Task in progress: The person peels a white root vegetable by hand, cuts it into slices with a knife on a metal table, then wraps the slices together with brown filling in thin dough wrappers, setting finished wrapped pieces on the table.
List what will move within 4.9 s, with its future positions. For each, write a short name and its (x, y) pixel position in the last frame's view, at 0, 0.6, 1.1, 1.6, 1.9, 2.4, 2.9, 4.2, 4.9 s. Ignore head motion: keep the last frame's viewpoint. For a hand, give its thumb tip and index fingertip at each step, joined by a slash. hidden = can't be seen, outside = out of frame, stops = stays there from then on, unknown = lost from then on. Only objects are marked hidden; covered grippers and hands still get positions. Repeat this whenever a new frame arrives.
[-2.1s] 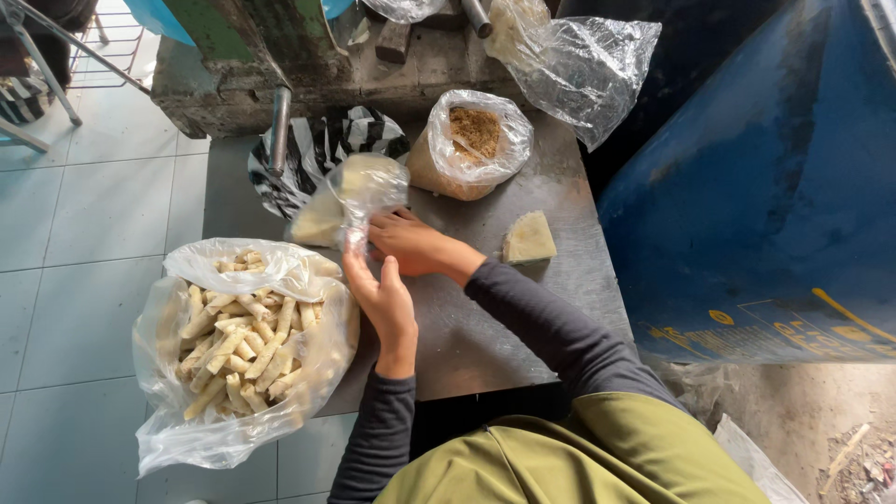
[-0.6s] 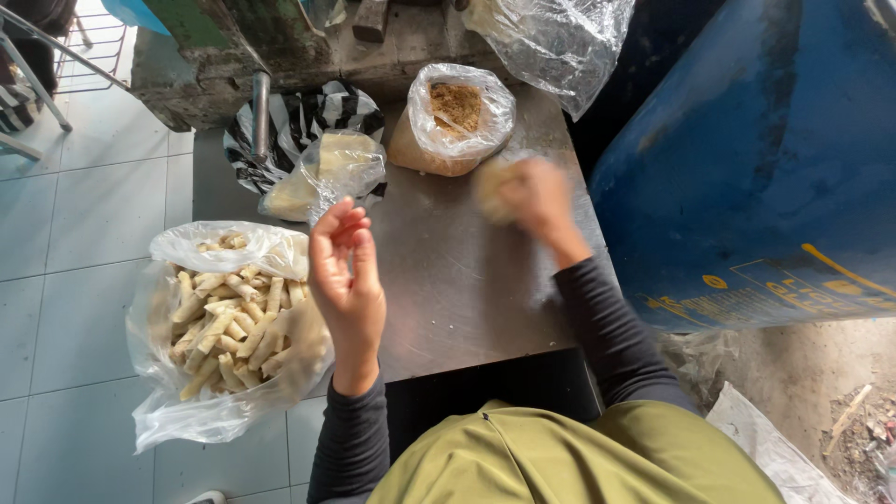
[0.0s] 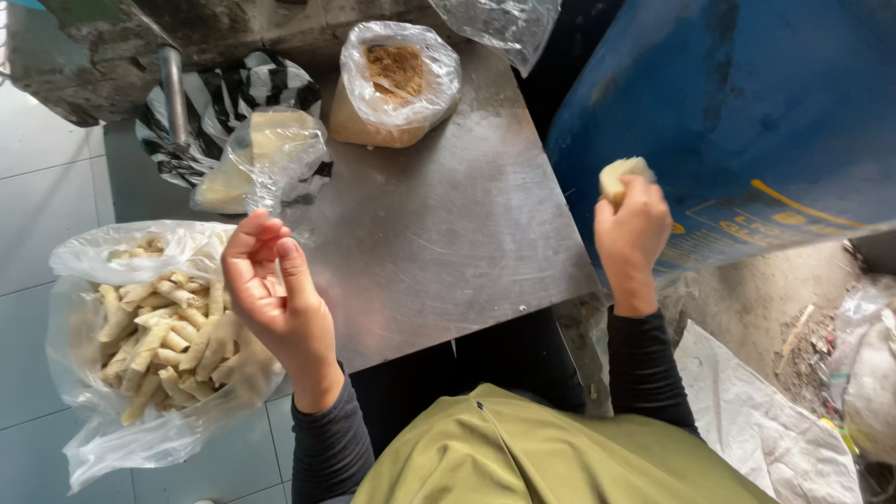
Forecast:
stack of pale triangular dough wrappers: (624, 179) (640, 284) (450, 158) (547, 135) (467, 165) (426, 145) (427, 152) (426, 161) (427, 160)
left hand: (297, 231)/(269, 204) (337, 345)/(312, 323) (353, 280)/(330, 257) (430, 147)/(423, 130) (424, 140)/(468, 141) (392, 145)/(428, 142) (437, 155)/(431, 146) (416, 157)/(414, 153) (408, 156)/(411, 150)
right hand: (567, 205)/(576, 184) (638, 301)/(651, 281) (463, 150)/(468, 133) (543, 132)/(549, 115) (482, 146)/(472, 130) (432, 158)/(440, 137) (443, 150)/(444, 146) (494, 101)/(489, 105) (473, 128)/(464, 113)

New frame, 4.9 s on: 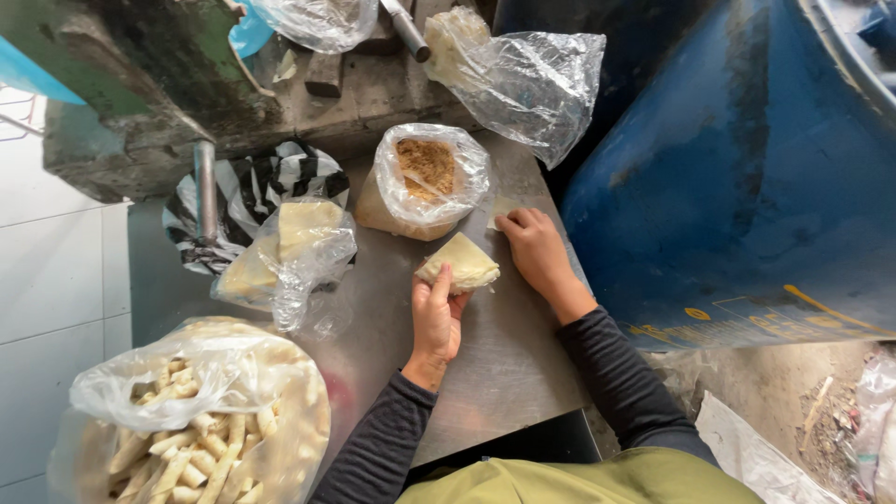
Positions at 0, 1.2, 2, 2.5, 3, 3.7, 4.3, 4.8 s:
stack of pale triangular dough wrappers: (459, 265) (475, 277) (452, 262) (425, 269) (457, 257) (453, 262) (464, 271) (455, 263)
thin dough wrapper: hidden (489, 262) (507, 219) (513, 219) (513, 219) (513, 219) (513, 219) hidden
thin dough wrapper: hidden hidden hidden hidden hidden hidden (489, 249) (510, 217)
left hand: (442, 264)/(443, 253) (462, 278)/(463, 258) (433, 267)/(434, 255) (444, 275)/(432, 250) (446, 276)/(427, 243) (470, 270)/(447, 245) (461, 267)/(451, 252) (446, 261)/(441, 250)
right hand: (506, 233)/(498, 218) (504, 256)/(497, 258) (523, 237)/(509, 231) (447, 288)/(412, 250) (400, 325)/(368, 319) (476, 281)/(474, 254) (500, 253)/(498, 253) (524, 231)/(512, 225)

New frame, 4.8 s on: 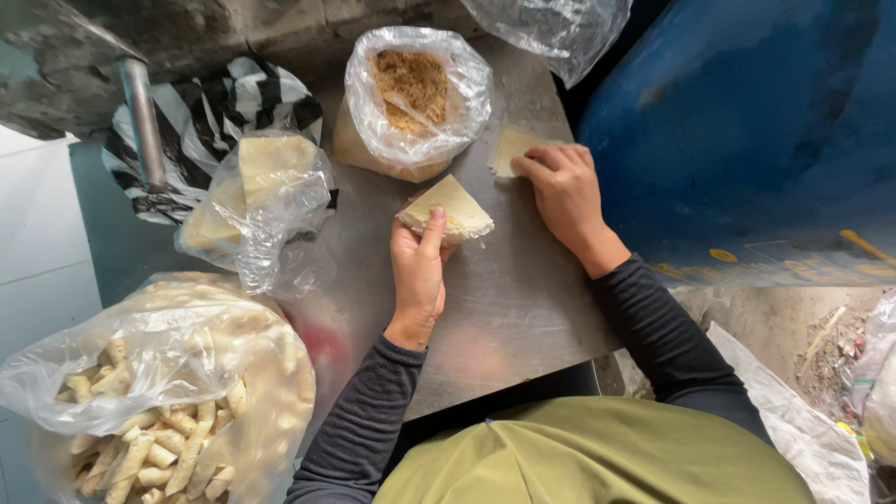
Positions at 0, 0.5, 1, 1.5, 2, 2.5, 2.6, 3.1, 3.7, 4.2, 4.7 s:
stack of pale triangular dough wrappers: (448, 211) (461, 210) (454, 212) (454, 238) (452, 227) (450, 217) (450, 216) (464, 221) (463, 234) (451, 223) (458, 223)
thin dough wrapper: hidden hidden hidden hidden (536, 165) (516, 161) (517, 161) (522, 164) (522, 164) hidden hidden
thin dough wrapper: hidden hidden hidden hidden hidden hidden hidden hidden (472, 218) (515, 167) (519, 171)
left hand: (437, 210)/(432, 195) (420, 208)/(439, 191) (468, 227)/(452, 195) (455, 227)/(446, 213) (438, 218)/(441, 210) (428, 216)/(433, 202) (429, 215)/(435, 200) (413, 224)/(447, 197) (470, 233)/(458, 210) (442, 221)/(435, 203) (435, 220)/(440, 201)
right hand: (533, 170)/(517, 163) (520, 183)/(514, 164) (478, 222)/(475, 207) (476, 223)/(474, 214) (546, 160)/(540, 156) (534, 180)/(520, 172) (535, 181)/(522, 174) (495, 222)/(499, 196) (482, 236)/(479, 227) (541, 173)/(529, 166) (535, 199)/(520, 190)

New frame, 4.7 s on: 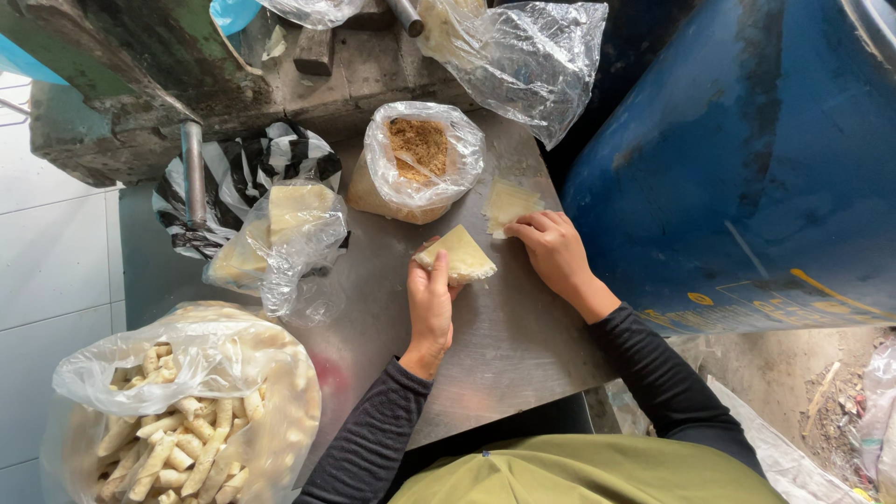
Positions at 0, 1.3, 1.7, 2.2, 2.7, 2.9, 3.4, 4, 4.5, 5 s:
thin dough wrapper: hidden hidden hidden hidden (508, 228) (527, 192) (511, 231) (513, 232) (520, 222) (520, 222)
left hand: (436, 252)/(441, 238) (445, 256)/(436, 240) (446, 256)/(439, 239) (435, 262)/(454, 238) (467, 263)/(458, 244) (444, 257)/(436, 240) (451, 258)/(441, 238) (455, 257)/(443, 237) (428, 260)/(456, 238) (468, 266)/(461, 241)
right hand: (522, 236)/(509, 228) (529, 226)/(515, 219) (524, 243)/(512, 236) (479, 266)/(479, 255) (523, 219)/(516, 218) (545, 207)/(534, 197) (536, 252)/(521, 240) (535, 258)/(520, 245) (490, 278)/(495, 252) (486, 266)/(486, 254)

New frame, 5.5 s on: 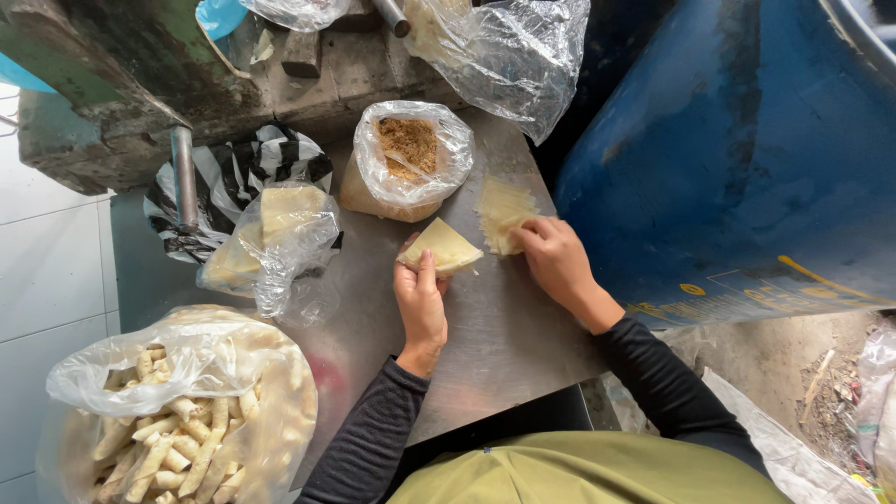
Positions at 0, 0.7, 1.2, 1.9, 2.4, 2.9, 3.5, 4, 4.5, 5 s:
stack of pale triangular dough wrappers: (440, 248) (455, 250) (458, 251) (476, 264) (446, 250) (457, 251) (467, 258) (470, 265) (477, 261) (477, 269)
thin dough wrapper: hidden hidden hidden hidden hidden hidden hidden hidden (523, 242) (501, 245)
left hand: (425, 252)/(422, 234) (417, 252)/(433, 232) (442, 262)/(448, 233) (470, 263)/(460, 240) (438, 253)/(429, 235) (432, 251)/(438, 232) (449, 264)/(456, 237) (474, 266)/(465, 242) (467, 262)/(463, 242) (478, 266)/(473, 247)
right hand: (528, 237)/(516, 227) (516, 251)/(510, 238) (473, 265)/(471, 257) (526, 227)/(517, 228) (536, 256)/(519, 245) (516, 263)/(511, 245) (477, 279)/(478, 259) (491, 263)/(487, 259) (538, 225)/(530, 226) (534, 226)/(522, 224)

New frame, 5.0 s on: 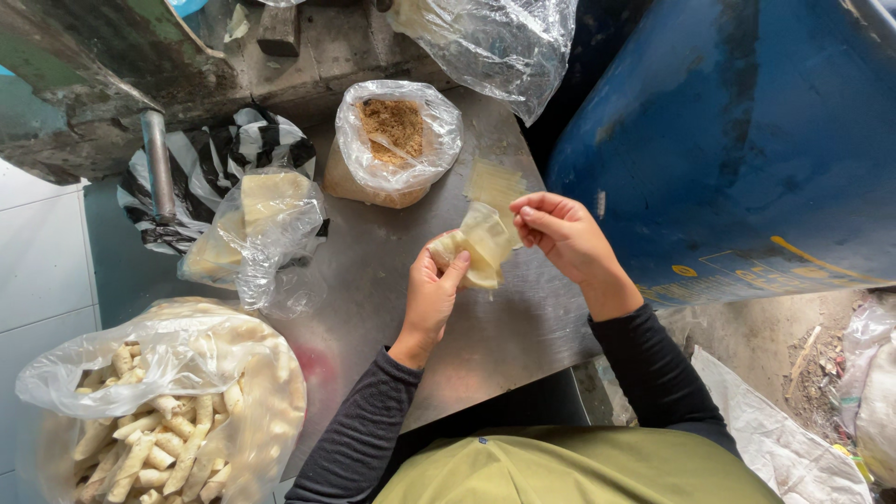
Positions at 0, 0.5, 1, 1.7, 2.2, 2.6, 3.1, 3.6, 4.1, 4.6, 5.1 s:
stack of pale triangular dough wrappers: (466, 256) (472, 255) (480, 269) (436, 239) (443, 239) (446, 242) (444, 241) (445, 241) (458, 251) (454, 255) (449, 267)
thin dough wrapper: (490, 231) (499, 226) (499, 246) (527, 196) (509, 232) (529, 210) (505, 230) (505, 237) (505, 222) stops
left hand: (467, 252)/(462, 233) (472, 254)/(469, 233) (432, 251)/(479, 237) (425, 237)/(426, 223) (431, 237)/(428, 222) (434, 239)/(431, 223) (432, 239)/(430, 222) (427, 237)/(432, 221) (436, 248)/(453, 227) (467, 257)/(457, 229) (459, 254)/(449, 238)
right hand: (524, 210)/(511, 208) (513, 214)/(509, 216) (505, 233)/(497, 237) (536, 210)/(529, 202) (525, 248)/(509, 242) (539, 212)/(535, 208) (528, 245)/(513, 238) (521, 256)/(510, 246) (461, 272)/(464, 248) (475, 241)/(468, 239) (486, 221)/(475, 227)

